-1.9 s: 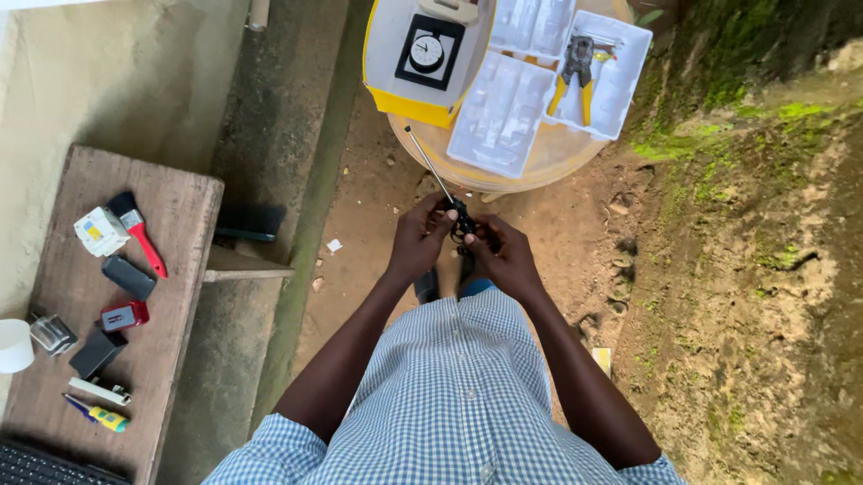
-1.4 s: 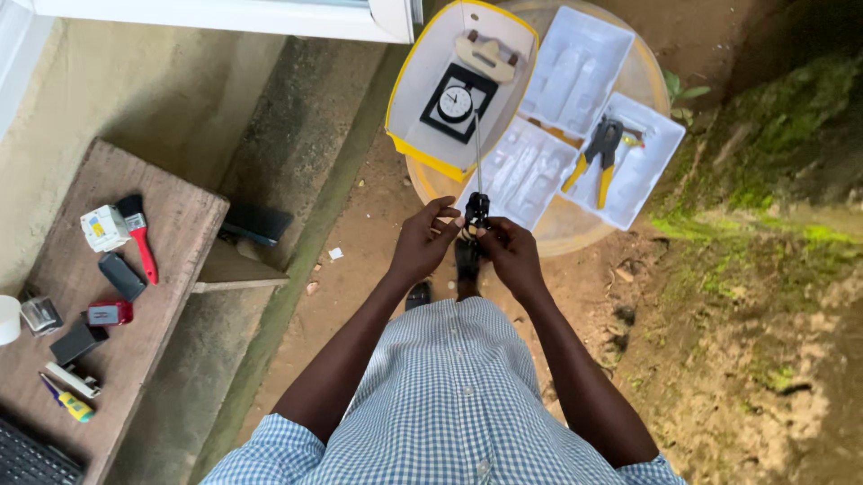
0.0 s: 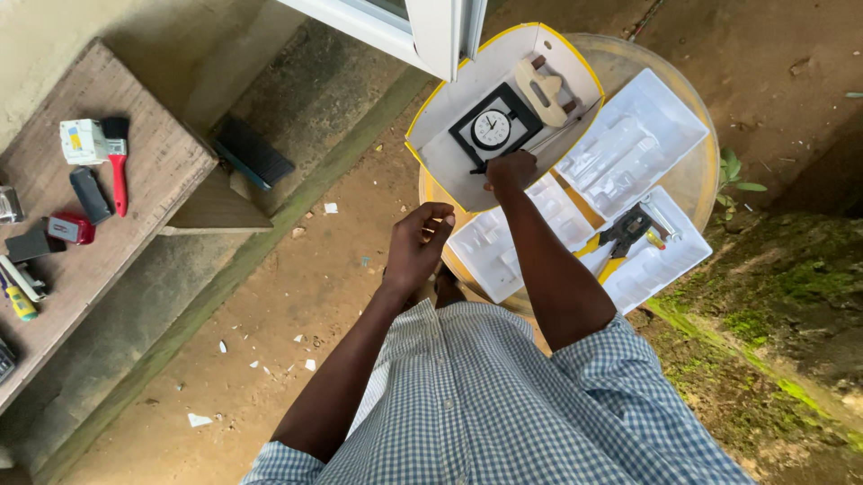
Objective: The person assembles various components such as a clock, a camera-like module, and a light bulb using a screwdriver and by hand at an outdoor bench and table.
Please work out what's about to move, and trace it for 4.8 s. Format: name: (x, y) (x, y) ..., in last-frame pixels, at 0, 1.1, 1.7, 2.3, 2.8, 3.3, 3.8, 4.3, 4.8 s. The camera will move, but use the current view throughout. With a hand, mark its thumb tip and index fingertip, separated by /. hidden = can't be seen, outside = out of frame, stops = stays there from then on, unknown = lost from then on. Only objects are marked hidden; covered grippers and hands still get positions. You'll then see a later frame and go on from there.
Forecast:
left hand: (450, 220)/(451, 212) (402, 262)/(400, 255) (301, 353)/(300, 346) outside outside outside outside outside outside
right hand: (495, 160)/(509, 162) (427, 265)/(422, 258) (339, 353)/(331, 352) outside outside outside outside outside outside

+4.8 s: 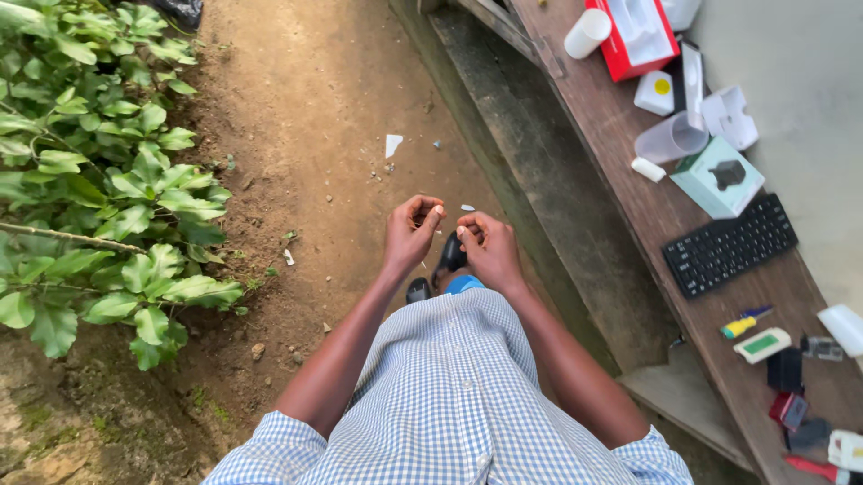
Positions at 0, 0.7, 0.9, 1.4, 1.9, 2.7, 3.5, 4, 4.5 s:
long yellow screwdriver: hidden outside outside outside outside outside outside outside (534, 81)
left hand: (439, 209)/(441, 206) (392, 70)/(396, 68) (392, 31)/(394, 33) outside outside outside outside outside/(474, 2) (523, 100)/(505, 106)
right hand: (461, 230)/(461, 224) (413, 82)/(413, 82) (411, 41)/(412, 42) outside outside outside outside (464, 25)/(474, 18) (485, 123)/(497, 130)

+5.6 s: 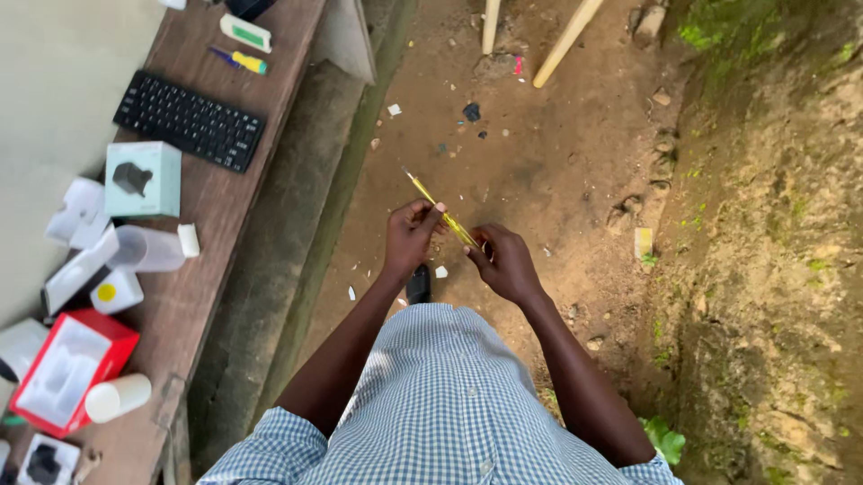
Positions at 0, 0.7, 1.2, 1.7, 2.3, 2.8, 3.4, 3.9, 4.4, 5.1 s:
long yellow screwdriver: (444, 213) (529, 101) (624, 26) outside outside outside outside outside outside outside
left hand: (441, 206)/(443, 216) (545, 68)/(542, 85) outside outside outside outside outside outside outside outside
right hand: (466, 249)/(472, 239) (566, 109)/(570, 103) (671, 17)/(678, 12) outside outside outside outside outside outside outside

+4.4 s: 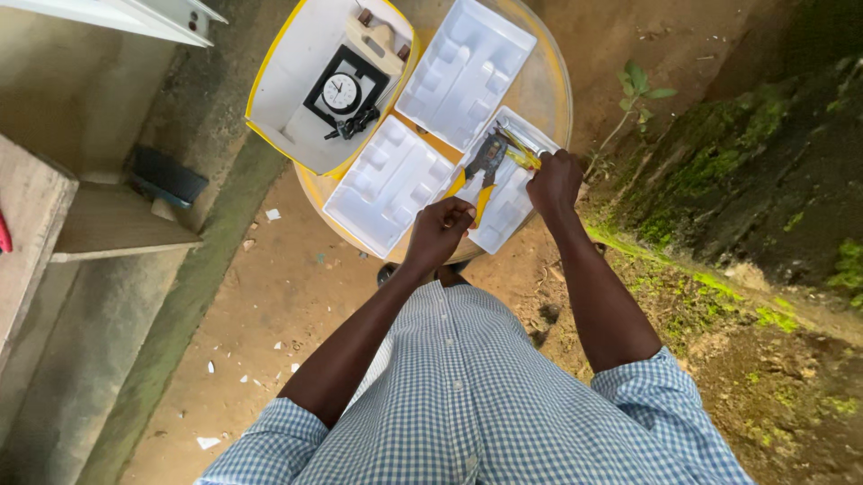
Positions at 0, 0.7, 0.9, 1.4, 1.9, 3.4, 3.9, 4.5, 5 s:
long yellow screwdriver: (523, 151) (519, 154) (514, 165) (505, 175) (505, 175) hidden hidden hidden hidden
left hand: (472, 211)/(473, 214) (469, 210)/(470, 215) (471, 210)/(471, 215) (460, 219)/(460, 223) (395, 252)/(397, 253) (169, 474)/(180, 463) outside outside outside
right hand: (541, 174)/(541, 163) (525, 179)/(531, 175) (502, 192)/(516, 190) (503, 198)/(506, 196) (419, 251)/(422, 246) outside outside outside outside

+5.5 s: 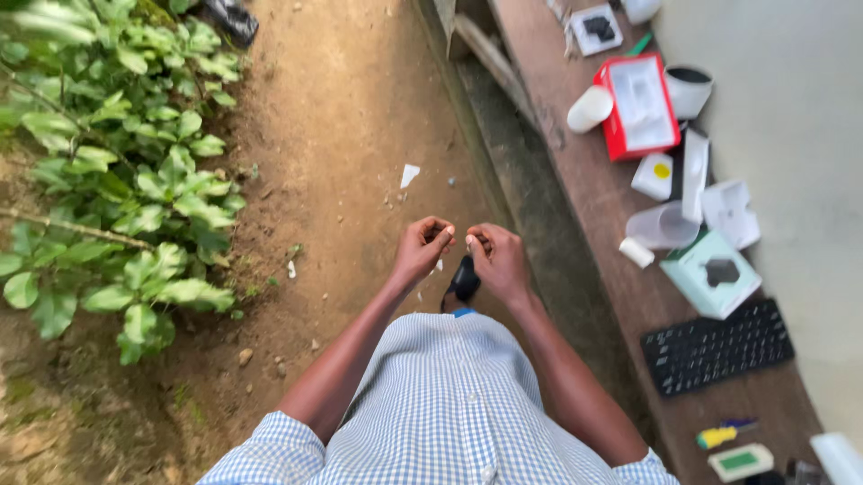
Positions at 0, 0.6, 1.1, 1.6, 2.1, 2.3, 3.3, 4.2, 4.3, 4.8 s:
small silver wrench: (556, 11) (556, 11) (556, 11) (556, 11) (486, 10) (491, 16) (455, 48) (540, 209) (555, 260) (571, 426)
left hand: (451, 230)/(452, 232) (454, 150)/(453, 155) (453, 88)/(451, 96) (450, 77)/(448, 86) (447, 58)/(447, 70) (449, 61)/(449, 71) (456, 77)/(454, 84) (510, 198)/(506, 201) (525, 237)/(522, 239) (562, 384)/(556, 381)
right hand: (469, 236)/(470, 233) (472, 147)/(474, 146) (472, 91)/(476, 92) (496, 51)/(503, 42) (502, 57)/(508, 56) (510, 64)/(512, 61) (455, 106)/(457, 104) (522, 244)/(521, 241) (531, 286)/(531, 282) (528, 413)/(532, 410)

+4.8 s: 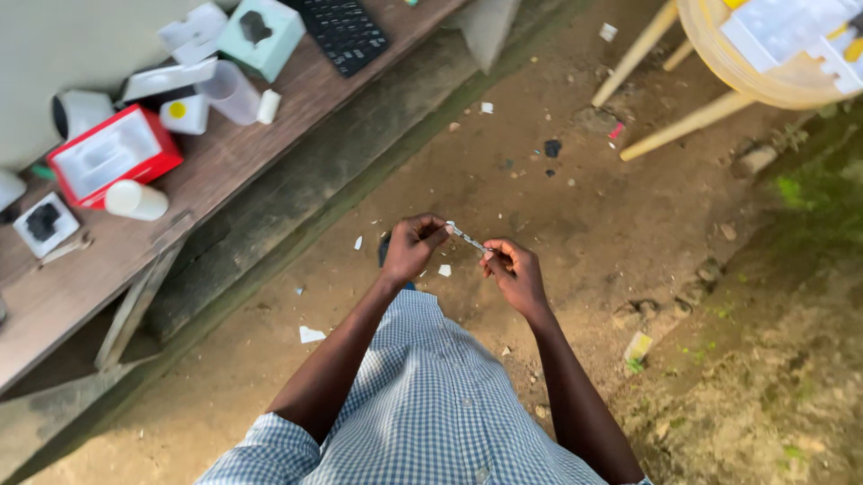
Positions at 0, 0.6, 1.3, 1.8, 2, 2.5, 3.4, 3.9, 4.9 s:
small silver wrench: (469, 240) (577, 215) (680, 161) (779, 114) (813, 90) outside outside outside outside
left hand: (447, 230)/(447, 233) (578, 190)/(577, 193) (711, 125)/(703, 127) (831, 67)/(823, 69) outside outside outside outside outside
right hand: (487, 254)/(485, 248) (608, 225)/(603, 221) (727, 162)/(725, 159) (834, 105)/(830, 105) outside outside outside outside outside

